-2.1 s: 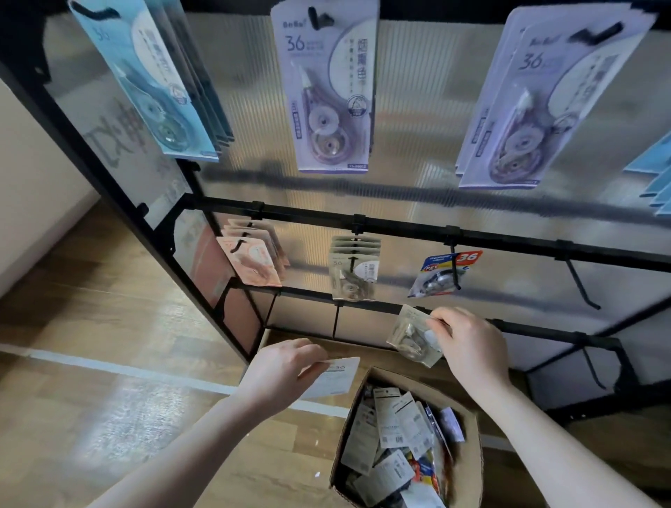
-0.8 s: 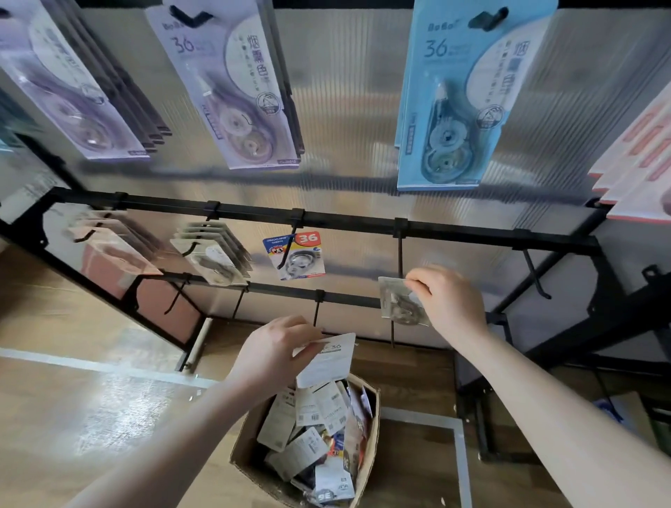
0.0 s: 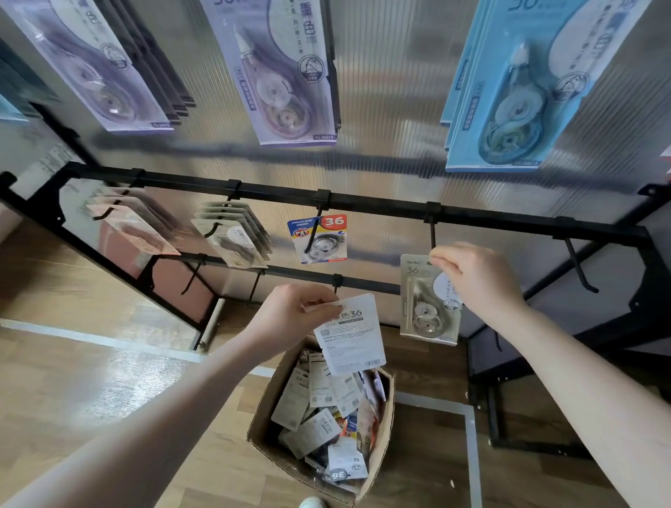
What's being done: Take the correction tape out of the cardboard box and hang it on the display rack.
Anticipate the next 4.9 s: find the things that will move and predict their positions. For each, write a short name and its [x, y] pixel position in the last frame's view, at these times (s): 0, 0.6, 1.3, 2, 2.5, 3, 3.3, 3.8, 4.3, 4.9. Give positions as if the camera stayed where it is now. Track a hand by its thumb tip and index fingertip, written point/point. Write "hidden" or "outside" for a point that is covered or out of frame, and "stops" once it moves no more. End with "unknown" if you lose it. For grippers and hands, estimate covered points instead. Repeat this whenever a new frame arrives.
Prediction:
beige correction tape pack: [430, 300] [433, 300] [417, 271] [426, 253] [423, 254] [429, 260] [435, 248] stops
beige correction tape pack: [349, 333] [337, 342] [340, 343] [326, 307] [327, 311] [323, 312] [374, 302] [436, 287] [419, 294] [416, 277]
left hand: [340, 306]/[342, 313] [336, 318]/[339, 317] [336, 311]/[348, 296] [318, 296]/[331, 288] [317, 274]/[315, 277] [320, 281]/[318, 282] [385, 275]/[384, 272] [465, 259]/[463, 257] [435, 266]/[442, 263] [436, 250]/[440, 248]
right hand: [434, 259]/[431, 256] [441, 266]/[434, 261] [444, 265]/[435, 247] [451, 246]/[444, 235] [444, 251]/[438, 240] [459, 269]/[454, 258] [515, 287]/[508, 274] [566, 317]/[560, 305] [549, 311]/[544, 297] [533, 311]/[528, 296]

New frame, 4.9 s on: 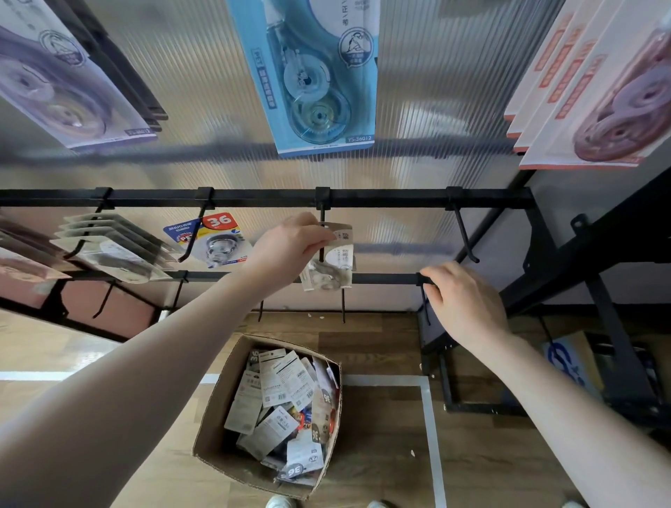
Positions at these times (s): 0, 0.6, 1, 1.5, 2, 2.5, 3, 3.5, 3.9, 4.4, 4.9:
beige correction tape pack: [327, 266] [330, 253] stops
blue and red correction tape pack: hidden hidden hidden [321, 382] [321, 382] [319, 379] [326, 381] [332, 381] [332, 382] [333, 380] [334, 371]
green panda correction tape pack: [273, 378] [273, 378] [273, 378] [273, 378] [273, 378] [274, 380] [274, 381] [283, 387] [266, 392] [259, 400] [254, 395]
left hand: [323, 239]/[330, 235] [321, 222]/[337, 217] [294, 244]/[305, 215] [215, 356]/[214, 332] [253, 394]/[250, 378] [270, 389]/[280, 369] [265, 377]/[275, 361] [271, 381]/[270, 378] [261, 376]/[255, 376] [243, 394]/[248, 380] [238, 387]/[245, 373]
right hand: [429, 287]/[426, 273] [416, 291]/[413, 275] [401, 309]/[399, 289] [343, 349]/[347, 331] [319, 371]/[316, 363] [319, 395]/[323, 396] [324, 372]/[326, 376] [328, 377]/[334, 375] [332, 377]/[330, 374] [338, 379]/[330, 369] [340, 366]/[334, 364]

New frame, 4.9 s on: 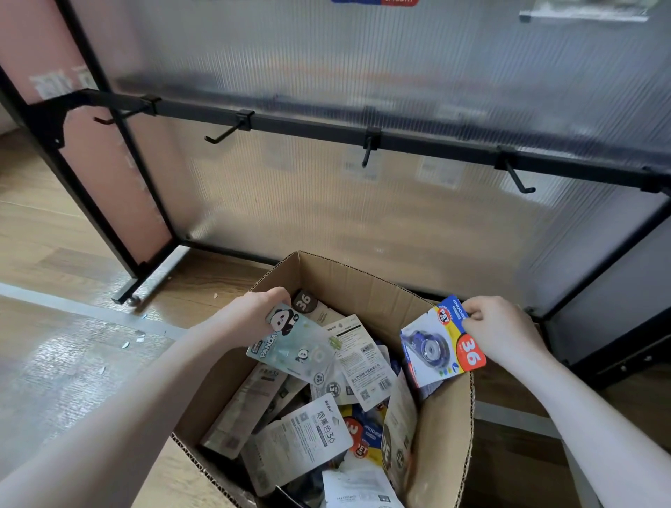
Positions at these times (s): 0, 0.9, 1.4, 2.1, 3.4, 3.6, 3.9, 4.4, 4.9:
blue and red correction tape pack: [441, 342] [443, 171] outside outside outside outside outside outside outside
green panda correction tape pack: [295, 345] [264, 147] outside hidden hidden hidden hidden outside hidden
left hand: [270, 323]/[287, 304] [268, 98]/[276, 101] outside unknown
right hand: [469, 318]/[455, 317] [442, 99]/[461, 107] outside unknown

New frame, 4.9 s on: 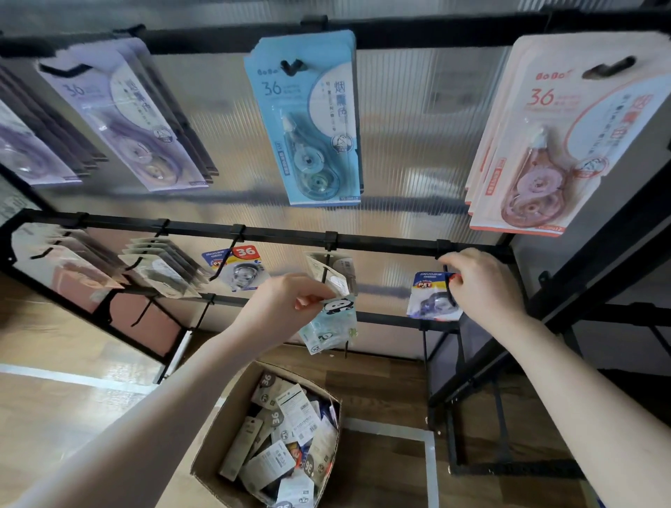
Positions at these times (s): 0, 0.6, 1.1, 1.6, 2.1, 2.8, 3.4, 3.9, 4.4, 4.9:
green panda correction tape pack: [329, 325] [236, 261] [57, 91] hidden outside outside outside outside outside hidden
left hand: [321, 303]/[335, 296] [199, 212]/[223, 201] outside unknown
right hand: [455, 275]/[444, 256] [403, 238]/[393, 209] [314, 28]/outside outside outside outside outside [302, 36]/[305, 17] [152, 196]/[167, 160] [218, 363]/[233, 334]

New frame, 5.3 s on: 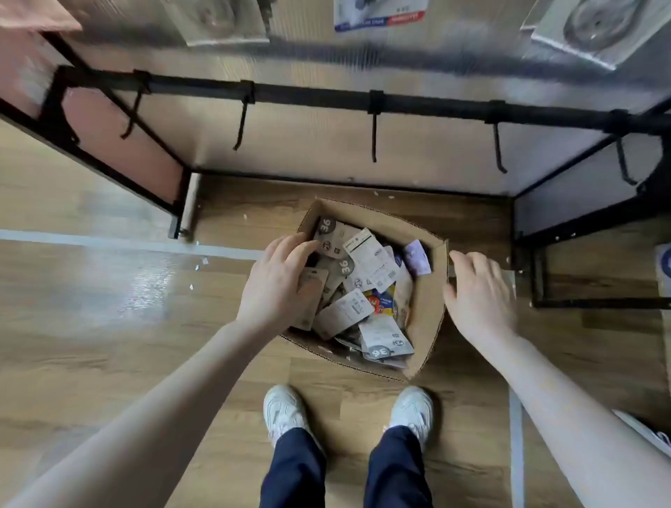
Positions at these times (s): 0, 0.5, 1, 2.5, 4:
purple correction tape pack: [416, 258] [416, 258] [408, 252] [453, 168] hidden
green panda correction tape pack: [371, 260] [371, 260] [375, 257] [193, 32] hidden
left hand: [314, 281]/[312, 246] [328, 275]/[332, 245] [346, 253]/[368, 239] [266, 76]/[270, 80] unknown
right hand: [449, 284]/[455, 253] [414, 272]/[429, 247] [423, 255]/[422, 240] [502, 141]/[499, 146] unknown

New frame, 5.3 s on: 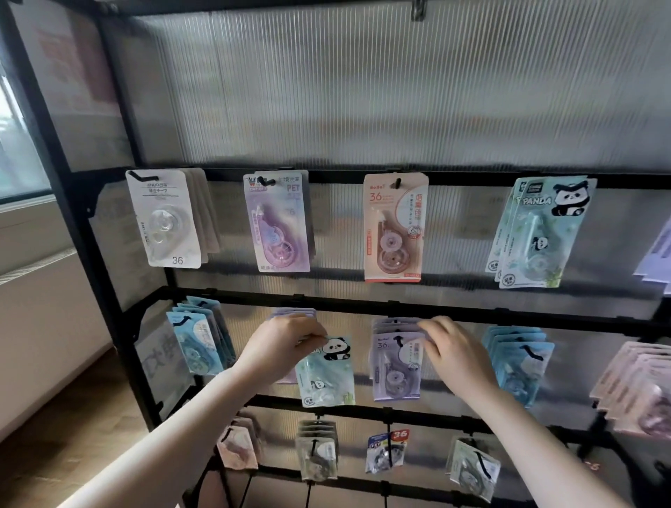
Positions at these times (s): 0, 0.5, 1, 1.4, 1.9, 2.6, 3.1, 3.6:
green panda correction tape pack: [326, 372] [380, 350] [544, 277] [547, 235] [539, 246] [526, 240] [540, 236] [540, 236]
left hand: [326, 338]/[324, 338] [394, 307]/[394, 305] [578, 218]/[573, 212] [589, 179]/[582, 175] [575, 173]/[560, 183] [554, 179]/[556, 177] [542, 211]/[542, 179] [425, 332]/[406, 294]
right hand: [426, 350]/[421, 332] [532, 352]/[528, 333] [627, 338]/[610, 320] [620, 336]/[602, 317] [600, 330]/[584, 313] [595, 333]/[581, 317] [596, 350]/[589, 332] [533, 382]/[528, 355]

